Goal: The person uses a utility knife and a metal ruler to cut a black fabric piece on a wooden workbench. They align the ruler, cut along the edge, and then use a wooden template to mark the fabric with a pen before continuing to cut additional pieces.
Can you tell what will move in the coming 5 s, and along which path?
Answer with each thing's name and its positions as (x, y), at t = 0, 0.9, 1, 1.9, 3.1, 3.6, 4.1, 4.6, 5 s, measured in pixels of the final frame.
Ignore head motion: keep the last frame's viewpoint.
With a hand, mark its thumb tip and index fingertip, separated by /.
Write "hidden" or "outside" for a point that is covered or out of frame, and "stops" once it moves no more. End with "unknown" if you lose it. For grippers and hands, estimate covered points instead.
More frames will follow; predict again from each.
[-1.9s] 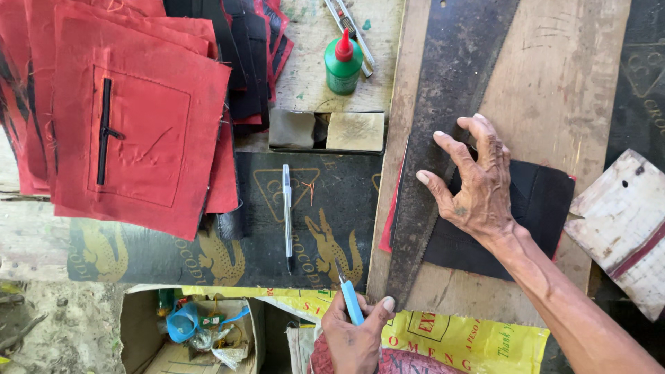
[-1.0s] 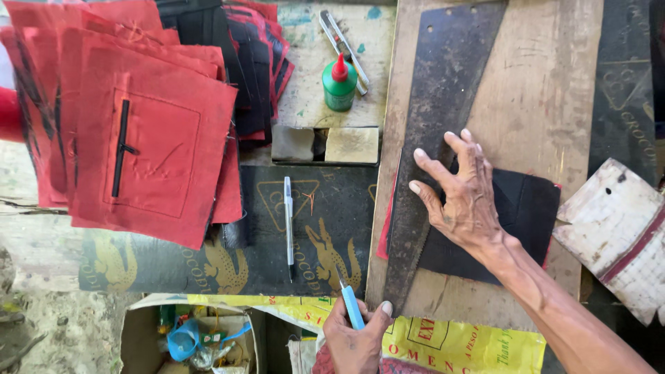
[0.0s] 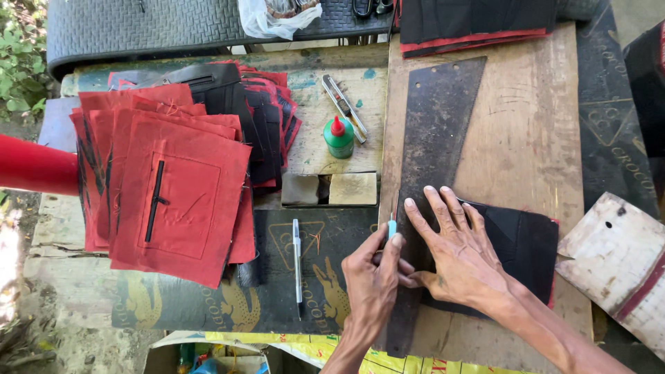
light blue utility knife: (392, 233) (399, 216) (400, 216) (396, 278) (274, 199) (302, 281) (321, 283) (293, 266) (280, 242)
tapered metal saw-blade ruler: (428, 175) (433, 167) (432, 168) (424, 172) (409, 172) stops
green bottle with red nozzle: (339, 139) (339, 139) (339, 139) (339, 139) (339, 139) (349, 134) (340, 156) (330, 162) (325, 162)
clear ballpoint pen: (297, 266) (297, 266) (297, 266) (297, 266) (297, 266) (306, 257) (329, 263) (359, 278) (359, 278)
left hand: (399, 237)/(394, 221) (400, 214)/(403, 212) (401, 215)/(402, 217) (395, 287)/(395, 276) (274, 203)/(271, 192) (309, 281)/(293, 259) (328, 287)/(315, 264) (298, 268)/(293, 253) (284, 247)/(274, 230)
right hand: (420, 278)/(408, 197) (413, 281)/(409, 197) (411, 282)/(408, 198) (407, 280)/(407, 195) (399, 279)/(398, 197) (345, 161)/(353, 108) (345, 169)/(316, 139) (335, 164)/(291, 148) (323, 167)/(288, 154)

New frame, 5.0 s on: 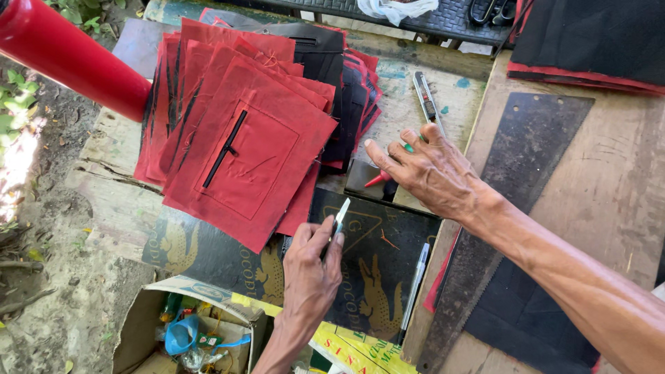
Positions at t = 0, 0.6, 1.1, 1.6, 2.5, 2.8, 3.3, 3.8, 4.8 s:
light blue utility knife: (336, 229) (340, 196) (358, 207) (350, 203) (359, 209) (359, 209) (358, 227) (350, 223) (357, 227)
green bottle with red nozzle: (403, 163) (406, 165) (420, 153) (421, 143) (416, 138) stops
left hand: (339, 235)/(333, 215) (342, 202)/(340, 196) (353, 215)/(354, 207) (348, 214)/(346, 214) (352, 219)/(355, 209) (359, 207)/(358, 202) (359, 209)/(369, 219) (348, 199)/(356, 220) (359, 210)/(367, 217)
right hand: (401, 167)/(371, 144) (402, 170)/(373, 144) (420, 152)/(392, 124) (405, 161)/(433, 98) (417, 222)/(429, 159) (417, 219)/(428, 173) (417, 219)/(424, 186) stops

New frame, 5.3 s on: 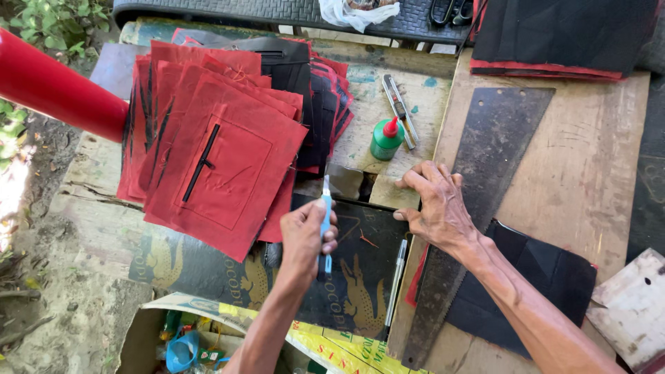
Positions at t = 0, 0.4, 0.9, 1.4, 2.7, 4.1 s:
light blue utility knife: (326, 218) (328, 220) (347, 231) (335, 224) (334, 225) (330, 207)
left hand: (322, 202)/(333, 207) (324, 204)/(335, 209) (346, 215)/(355, 221) (333, 206)/(343, 212) (330, 208)/(341, 220) (330, 212)/(329, 212)

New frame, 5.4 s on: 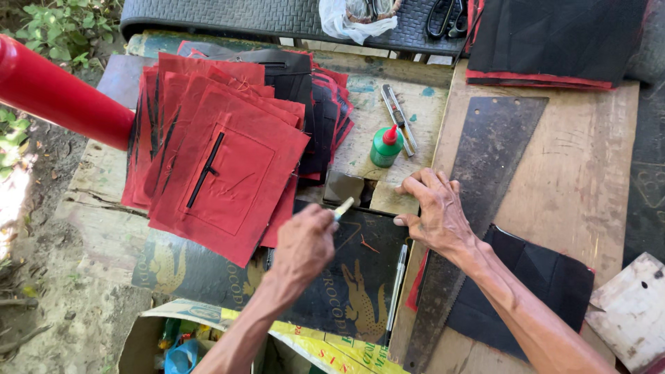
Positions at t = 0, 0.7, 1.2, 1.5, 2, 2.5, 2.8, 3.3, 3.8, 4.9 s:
light blue utility knife: (335, 216) (342, 231) (326, 206) (322, 205) (338, 213) (321, 199) (346, 333) (292, 331) (346, 336) (438, 244)
tapered metal saw-blade ruler: (477, 198) (477, 198) (477, 198) (477, 198) (477, 198) (477, 198) (477, 198) (477, 198) (470, 213) (480, 205)
left hand: (333, 221)/(333, 220) (342, 218)/(348, 230) (326, 210)/(324, 211) (320, 197)/(322, 222) (339, 217)/(333, 224) (319, 202)/(316, 214) (344, 325)/(353, 339) (292, 333)/(297, 326) (349, 318)/(357, 305) (440, 243)/(438, 241)
right hand: (396, 224)/(398, 193) (396, 221)/(398, 189) (397, 225)/(399, 193) (399, 222)/(401, 193) (395, 221)/(398, 190) (395, 223)/(399, 193) (396, 222)/(398, 192) (426, 224)/(427, 197) (431, 308)/(447, 225) (444, 314)/(451, 230)

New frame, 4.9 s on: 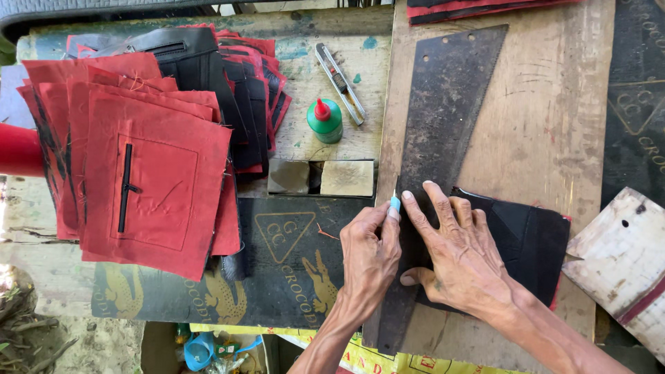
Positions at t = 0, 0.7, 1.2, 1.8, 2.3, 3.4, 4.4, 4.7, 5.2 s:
light blue utility knife: (394, 209) (394, 209) (393, 213) (390, 242) (387, 290) (368, 285) (391, 204) (394, 203) (390, 216)
left hand: (395, 208)/(394, 204) (395, 213)/(397, 212) (393, 220)/(397, 215) (390, 254)/(394, 250) (384, 305)/(388, 288) (367, 292)/(369, 278) (392, 209)/(396, 206) (395, 213)/(397, 211) (390, 225)/(393, 225)
right hand: (411, 278)/(406, 190) (408, 276)/(403, 189) (420, 272)/(403, 190) (413, 271)/(405, 186) (399, 274)/(405, 185) (404, 267)/(404, 192) (413, 267)/(401, 185) (416, 264)/(401, 184) (415, 261)/(403, 183)

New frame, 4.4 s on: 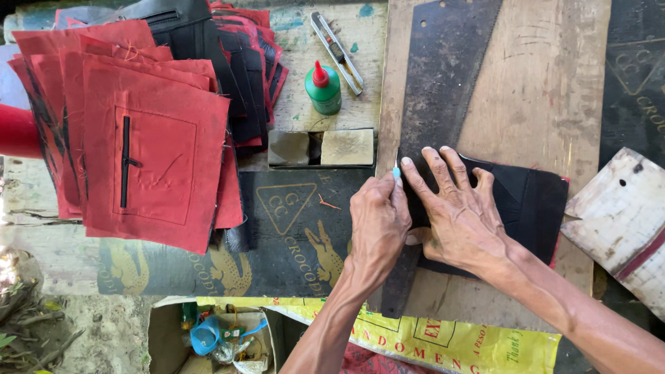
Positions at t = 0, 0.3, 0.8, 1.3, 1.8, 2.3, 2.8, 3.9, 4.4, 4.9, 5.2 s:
light blue utility knife: (396, 177) (399, 175) (396, 188) (385, 278) (376, 293) (342, 268) (384, 267) (310, 224) (280, 240) stops
tapered metal saw-blade ruler: (432, 127) (433, 125) (434, 122) (426, 119) (423, 134) (404, 134) (419, 124) (436, 132) stops
black fabric piece with red edges: (501, 218) (501, 218) (501, 218) (501, 218) (475, 211) (492, 236) outside outside stops
red and black zippered fabric panel: (156, 161) (156, 161) (156, 161) (156, 161) (156, 161) (156, 161) (156, 161) (156, 181) (104, 158) (437, 204) (466, 227)
left hand: (397, 182)/(401, 180) (399, 187)/(401, 185) (395, 199)/(398, 199) (382, 297)/(385, 282) (396, 302)/(367, 279) (365, 282)/(360, 275) (387, 275)/(380, 264) (303, 239)/(291, 227) (302, 239)/(288, 219) (381, 230)/(372, 190) (397, 237)/(393, 207)
right hand: (417, 241)/(405, 159) (420, 238)/(405, 158) (419, 235)/(406, 158) (406, 232)/(407, 152) (462, 216)/(484, 149) (516, 209)/(529, 183) outside (216, 120)/(226, 96) (333, 182)/(343, 168) (616, 227)/(654, 203) (654, 244)/outside

